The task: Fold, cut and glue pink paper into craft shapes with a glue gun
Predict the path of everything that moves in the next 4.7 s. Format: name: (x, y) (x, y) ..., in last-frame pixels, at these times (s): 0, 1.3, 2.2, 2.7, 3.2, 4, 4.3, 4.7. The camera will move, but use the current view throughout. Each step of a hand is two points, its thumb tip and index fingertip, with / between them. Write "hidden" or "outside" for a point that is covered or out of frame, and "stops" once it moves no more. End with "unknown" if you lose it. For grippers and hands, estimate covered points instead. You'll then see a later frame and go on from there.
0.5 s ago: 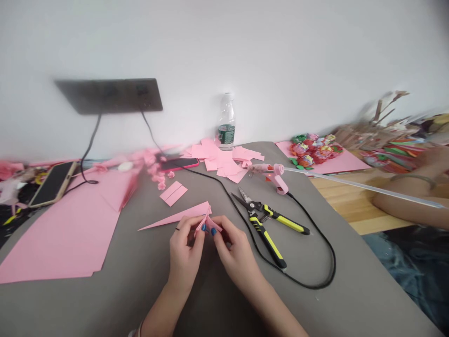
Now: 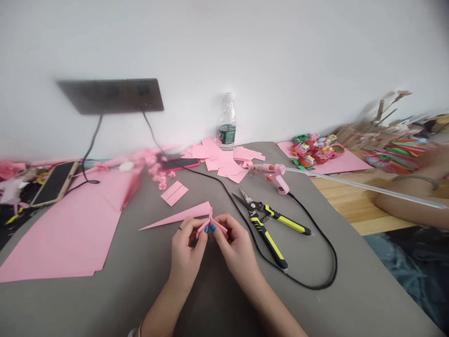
folded pink paper strip: (210, 222) (212, 226) (208, 224) (215, 230) (216, 233) (211, 225) stops
left hand: (203, 228)/(210, 225) (206, 227)/(213, 223) (203, 227)/(209, 222) (211, 231)/(216, 230) (213, 233)/(218, 233) (205, 233)/(212, 221) (204, 234)/(213, 224) (203, 233)/(213, 225)
right hand: (214, 226)/(211, 230) (215, 227)/(210, 234) (213, 227)/(209, 232) (218, 231)/(217, 238) (222, 232)/(221, 241) (214, 224)/(213, 226) (216, 222)/(213, 227) (213, 227)/(213, 236)

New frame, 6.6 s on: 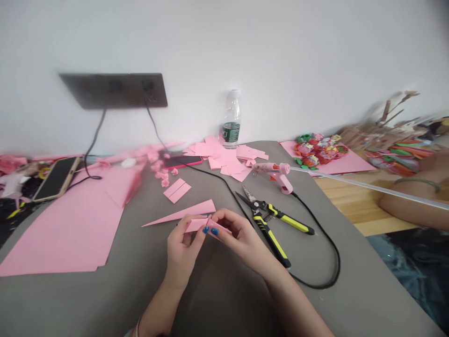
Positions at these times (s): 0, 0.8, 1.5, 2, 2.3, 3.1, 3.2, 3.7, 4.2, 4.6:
folded pink paper strip: (208, 225) (205, 237) (209, 242) (214, 240) (217, 240) (216, 239) (218, 239) (219, 234) (226, 240) (225, 239)
left hand: (206, 224)/(207, 221) (204, 225)/(209, 224) (201, 229)/(204, 228) (209, 233)/(217, 237) (215, 236)/(222, 238) (213, 234)/(214, 233) (212, 233)/(209, 232) (210, 234)/(210, 235) (218, 242)/(219, 242) (217, 241)/(218, 242)
right hand: (209, 226)/(210, 228) (210, 248)/(202, 246) (209, 259)/(208, 256) (207, 238)/(218, 245) (207, 244)/(223, 237) (219, 233)/(221, 236) (221, 232)/(226, 236) (233, 233)/(232, 238) (236, 238)/(236, 243) (234, 236)/(233, 242)

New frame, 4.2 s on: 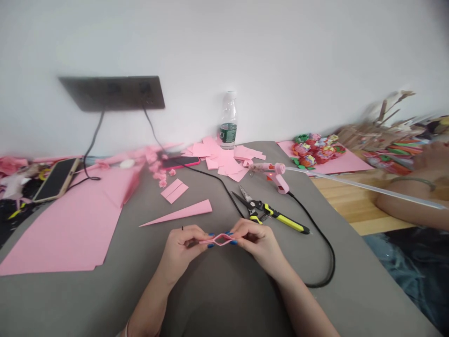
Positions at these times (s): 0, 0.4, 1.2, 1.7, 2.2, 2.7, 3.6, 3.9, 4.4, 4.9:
folded pink paper strip: (221, 240) (220, 239) (218, 233) (214, 240) (214, 237) (214, 237) (212, 240) stops
left hand: (213, 241)/(214, 241) (212, 240)/(214, 242) (207, 230)/(202, 248) (204, 231)/(195, 251) (204, 230)/(198, 250) (204, 230)/(204, 250) (203, 234)/(203, 254) stops
right hand: (230, 237)/(231, 243) (229, 235)/(228, 242) (232, 226)/(232, 243) (225, 227)/(232, 247) (225, 224)/(226, 245) (222, 226)/(226, 247) (217, 231)/(219, 250) (222, 235)/(214, 248) (216, 236)/(226, 252) (218, 232)/(224, 251)

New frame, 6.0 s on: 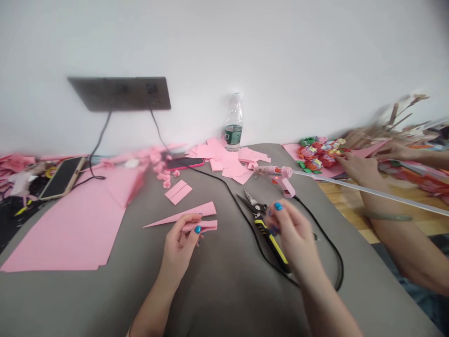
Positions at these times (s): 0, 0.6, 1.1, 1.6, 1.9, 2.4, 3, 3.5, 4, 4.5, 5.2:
pink hot glue gun: (281, 174) (282, 171) (284, 215) (255, 216) (252, 217) (252, 218) (256, 220) (258, 218) (258, 219) (296, 189) (278, 175)
left hand: (198, 224)/(200, 219) (195, 223)/(194, 215) (193, 223)/(193, 213) (194, 226)/(196, 214) (194, 226)/(196, 214) (195, 227)/(198, 214) (195, 227)/(197, 214) (194, 227)/(197, 214) (194, 227)/(197, 214) (194, 227)/(197, 214) (193, 227)/(197, 218)
right hand: (273, 204)/(270, 221) (276, 181)/(281, 184) (292, 218)/(307, 254) (263, 218)/(266, 243) (262, 222)/(265, 245) (261, 223)/(271, 247) (264, 225)/(282, 252) (267, 225)/(283, 249) (266, 226)/(279, 251) (292, 202)/(301, 224) (272, 180)/(280, 187)

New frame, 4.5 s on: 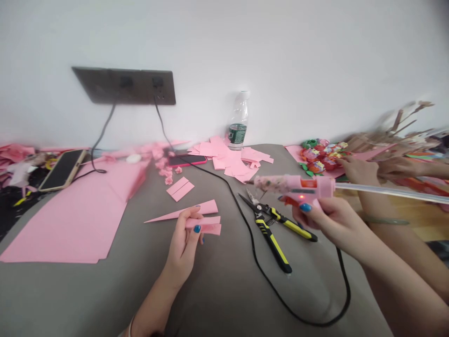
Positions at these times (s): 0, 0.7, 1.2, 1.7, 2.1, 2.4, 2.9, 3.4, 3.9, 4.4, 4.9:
folded pink paper strip: (205, 224) (205, 227) (206, 226) (207, 228) (206, 227) (207, 227) (210, 230) (210, 231) (211, 233) (211, 236) (210, 239)
pink hot glue gun: (303, 189) (281, 175) (284, 173) stops
left hand: (196, 223)/(199, 211) (195, 223)/(199, 215) (195, 224)/(199, 217) (197, 226)/(201, 218) (197, 225)/(201, 217) (198, 225)/(203, 219) (200, 227)/(206, 224) (212, 238)/(207, 226) (216, 239)/(209, 230) (214, 238)/(209, 235) (218, 242)/(213, 238)
right hand: (297, 202)/(304, 224) (275, 180)/(282, 188) (277, 180)/(280, 184) (279, 181)/(286, 190) (284, 191)/(288, 183) (298, 213)/(305, 209) (226, 229)/(225, 225) (231, 227)/(226, 231) (230, 230)/(226, 236) (228, 232)/(225, 237) (225, 234)/(222, 239)

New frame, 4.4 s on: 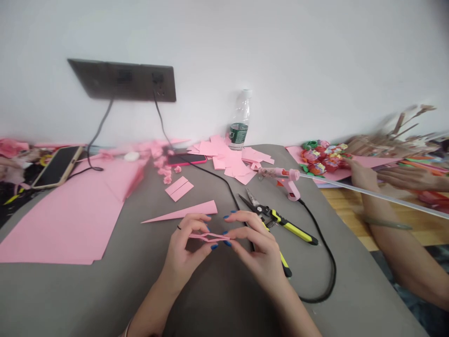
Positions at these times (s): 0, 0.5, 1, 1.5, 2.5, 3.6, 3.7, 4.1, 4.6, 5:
folded pink paper strip: (210, 238) (209, 241) (209, 247) (213, 244) (219, 243) (216, 235) (215, 234) (215, 233) (215, 235) (216, 237)
left hand: (213, 240)/(208, 237) (217, 245)/(212, 241) (217, 248)/(216, 246) (216, 248)/(207, 238) (208, 242)/(209, 244) (203, 231)/(208, 235) (201, 231)/(205, 233) (199, 232)/(201, 232) (201, 234)/(203, 236) (203, 235)/(204, 238)
right hand: (228, 235)/(225, 240) (224, 237)/(222, 242) (222, 239)/(222, 247) (228, 238)/(228, 247) (232, 238)/(233, 247) (230, 235)/(230, 240) stops

